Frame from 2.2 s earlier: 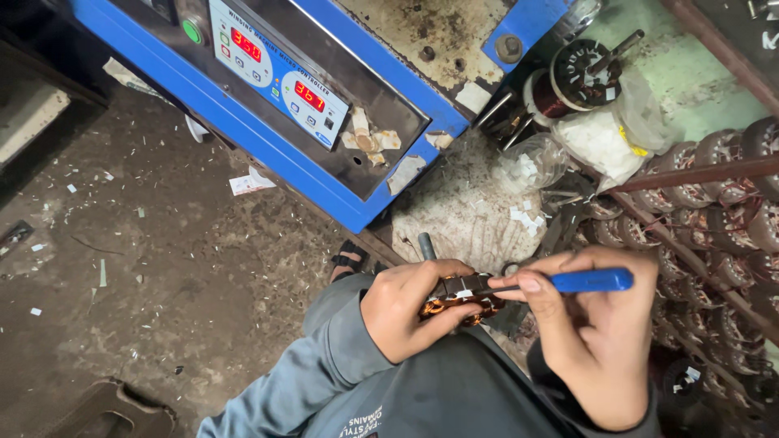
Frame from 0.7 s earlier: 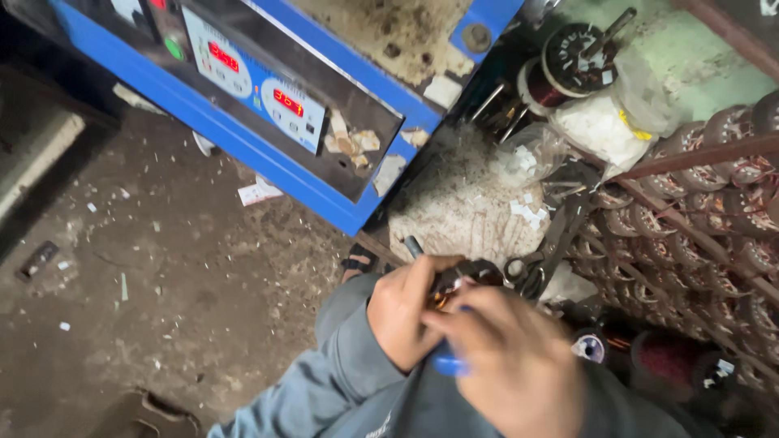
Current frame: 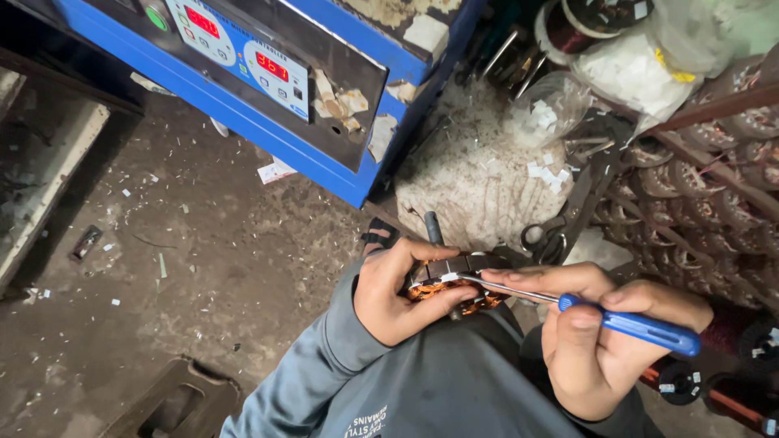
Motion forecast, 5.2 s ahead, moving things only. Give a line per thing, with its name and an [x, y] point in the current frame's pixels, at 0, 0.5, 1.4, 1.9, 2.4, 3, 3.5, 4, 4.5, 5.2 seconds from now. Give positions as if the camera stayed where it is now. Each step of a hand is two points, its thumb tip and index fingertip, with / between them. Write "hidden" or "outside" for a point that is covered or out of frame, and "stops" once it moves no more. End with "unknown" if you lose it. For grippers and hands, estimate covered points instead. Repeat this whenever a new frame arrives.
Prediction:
copper-wound fan stator with shaft: [455, 280] [462, 287] [488, 345] [496, 342] [494, 301] [494, 292] [505, 288] [510, 284] [511, 291] [522, 288]
blue-handled screwdriver: [578, 305] [582, 345] [552, 355] [562, 354] [623, 307] [542, 337] [532, 331] [523, 327] [513, 333] [545, 331]
left hand: [467, 297]/[448, 256] [472, 300]/[453, 262] [498, 380]/[489, 324] [503, 367]/[500, 327] [497, 310]/[486, 277] [496, 311]/[482, 274] [512, 312]/[498, 275] [519, 304]/[508, 266] [519, 311]/[508, 275] [532, 317]/[523, 273]
right hand: [574, 298]/[615, 298] [555, 317]/[555, 303] [489, 386]/[516, 316] [501, 366]/[525, 321] [636, 290]/[597, 285] [549, 364]/[550, 328] [542, 357]/[536, 316] [559, 376]/[539, 308] [554, 387]/[533, 321] [565, 362]/[558, 317]

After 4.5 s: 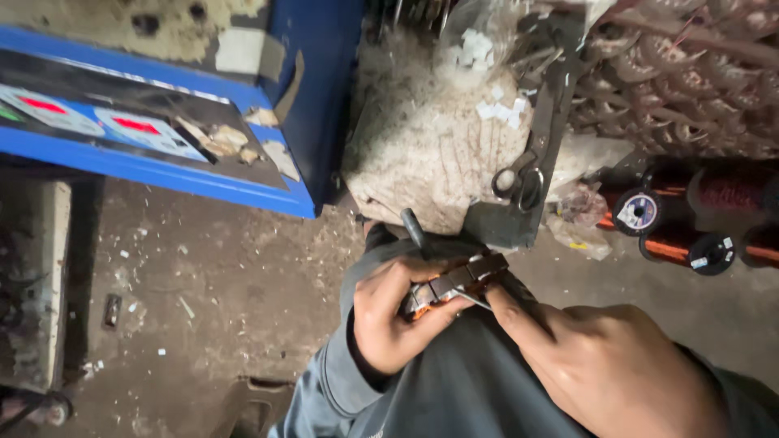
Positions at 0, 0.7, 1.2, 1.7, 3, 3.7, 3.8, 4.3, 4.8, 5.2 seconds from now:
copper-wound fan stator with shaft: [453, 283] [459, 280] [461, 280] [462, 292] [464, 304] [464, 289] [465, 292] [476, 317] [484, 326] [490, 291]
blue-handled screwdriver: [489, 308] [510, 321] [512, 307] [520, 315] [515, 329] hidden hidden hidden hidden [575, 308]
left hand: [468, 302]/[444, 267] [478, 309]/[455, 264] [482, 300]/[460, 264] [474, 308]/[461, 277] [475, 320]/[458, 292] [474, 309]/[463, 277] [476, 313]/[465, 276] [480, 364]/[473, 324] [497, 376]/[487, 340] [495, 315]/[489, 276]
right hand: [544, 355]/[507, 291] [544, 333]/[521, 289] [551, 331]/[520, 278] [523, 324]/[523, 313] [512, 339]/[521, 333] [470, 315]/[483, 261] [470, 328]/[483, 264] [485, 371]/[496, 304] [495, 384]/[506, 315] [488, 321]/[504, 268]

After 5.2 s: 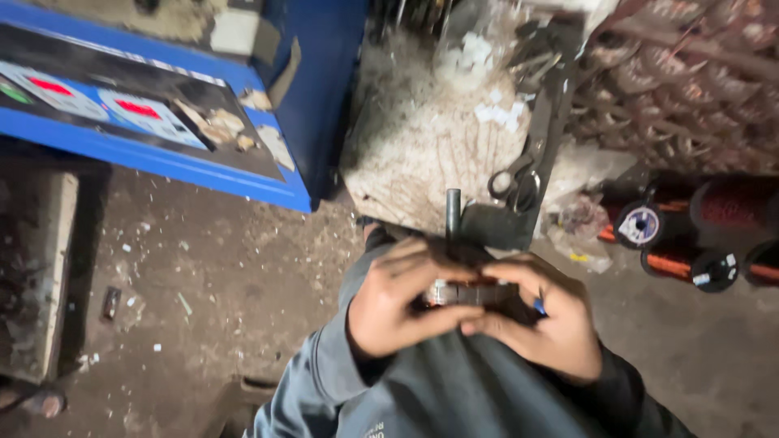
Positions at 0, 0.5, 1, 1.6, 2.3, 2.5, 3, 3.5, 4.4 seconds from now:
copper-wound fan stator with shaft: [469, 291] [419, 171] [415, 129] [353, 157] [386, 165] [382, 162] [379, 156] stops
blue-handled screwdriver: [538, 304] [472, 168] [477, 208] [418, 169] hidden hidden hidden hidden hidden
small white insulation piece: hidden hidden hidden [510, 110] [407, 157] [402, 148] [392, 151] [387, 150] [384, 153]
left hand: [471, 314]/[465, 275] [427, 147]/[430, 128] [448, 146]/[405, 101] [364, 162]/[335, 138] [390, 174]/[377, 143] [387, 165]/[376, 142] [388, 163]/[378, 144] [389, 161]/[374, 140] [389, 163]/[380, 137]
right hand: [467, 321]/[484, 269] [431, 153]/[438, 156] [475, 167]/[473, 161] [504, 113]/[511, 99] [415, 155]/[414, 149] [411, 149]/[412, 142] [402, 151]/[403, 149] [396, 157]/[392, 155] [394, 150]/[395, 153]

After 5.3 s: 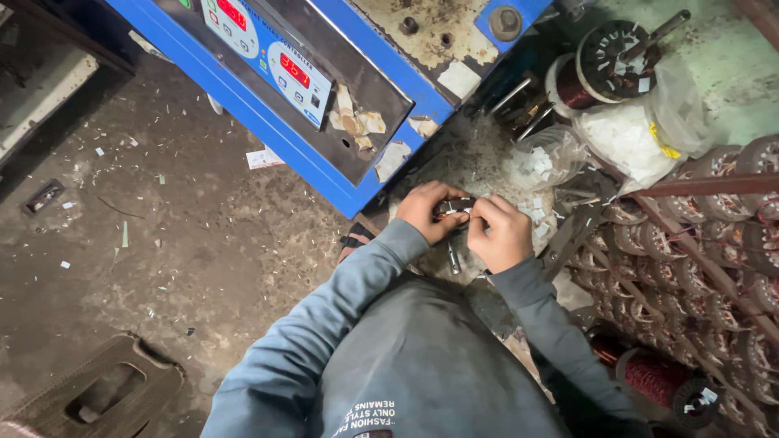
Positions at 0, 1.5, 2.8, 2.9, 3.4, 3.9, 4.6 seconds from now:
copper-wound fan stator with shaft: [454, 211] [452, 208] [446, 209] [445, 208] [444, 207] [447, 221] [455, 239]
small white insulation piece: [469, 211] [462, 211] hidden hidden hidden hidden [454, 193]
left hand: [464, 218]/[461, 197] [463, 218]/[459, 195] [456, 213]/[457, 189] [454, 213]/[455, 190] [451, 212]/[457, 188] [447, 225]/[448, 199] [467, 239]/[455, 223]
right hand: [477, 212]/[477, 214] [475, 215]/[474, 211] [471, 223]/[460, 211] [473, 218]/[461, 205] [463, 222]/[458, 211] [482, 234]/[474, 219] [471, 194]/[475, 191]

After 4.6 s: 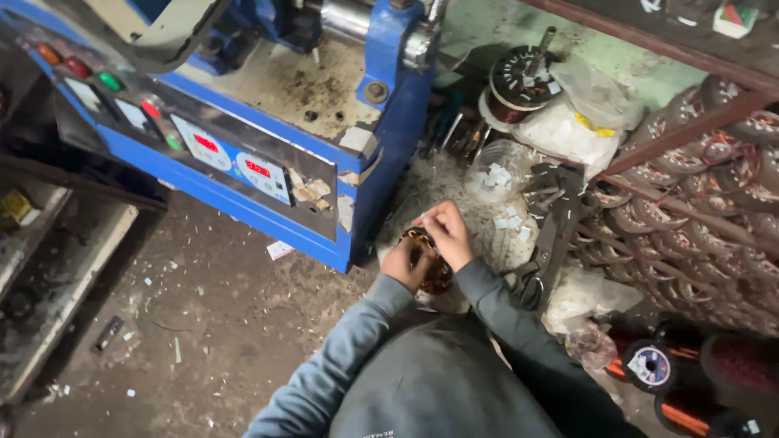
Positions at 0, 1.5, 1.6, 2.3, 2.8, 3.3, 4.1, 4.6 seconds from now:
copper-wound fan stator with shaft: [428, 260] [408, 297] [406, 316] [401, 353] [399, 355] [398, 352] [396, 349] [402, 346]
blue-handled screwdriver: hidden hidden [460, 258] [541, 343] [472, 390] [479, 388] [481, 381] [489, 384]
left hand: [438, 257]/[425, 247] [389, 290]/[397, 266] [387, 295]/[396, 278] [401, 348]/[405, 322] [405, 346]/[405, 322] [404, 346]/[401, 325] [404, 347]/[405, 325] [409, 341]/[409, 322]
right hand: [431, 218]/[435, 214] [461, 282]/[465, 263] [462, 269]/[470, 256] [512, 344]/[529, 321] [441, 357]/[480, 361] [454, 360]/[498, 364] [457, 351]/[494, 357] [465, 360]/[507, 364]

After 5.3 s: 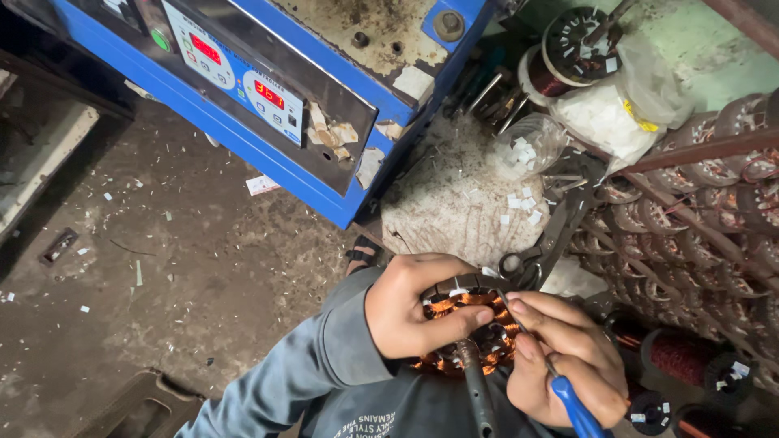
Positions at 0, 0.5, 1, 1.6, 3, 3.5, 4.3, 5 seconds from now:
copper-wound fan stator with shaft: [469, 325] [484, 323] [504, 318] [492, 359] [477, 305] [445, 328] [433, 346] [428, 347]
blue-handled screwdriver: [553, 374] [606, 378] [660, 273] [629, 400] [486, 222] [464, 217] stops
small white insulation piece: [489, 271] [507, 276] [524, 316] hidden hidden hidden hidden hidden
small white insulation piece: hidden hidden hidden hidden hidden hidden [503, 326] [462, 351]
left hand: [481, 318]/[482, 295] [491, 330]/[495, 294] [494, 353]/[509, 302] [455, 367]/[447, 360] [473, 319]/[456, 285] [444, 325]/[443, 292] [435, 349]/[429, 330] [436, 354]/[439, 328]
right hand: [528, 332]/[561, 353] [558, 369]/[573, 353] [591, 243]/[567, 226] [591, 313]/[574, 299] [461, 218]/[468, 214] [501, 229]/[499, 213] [521, 337]/[530, 327] [490, 348]/[487, 353]

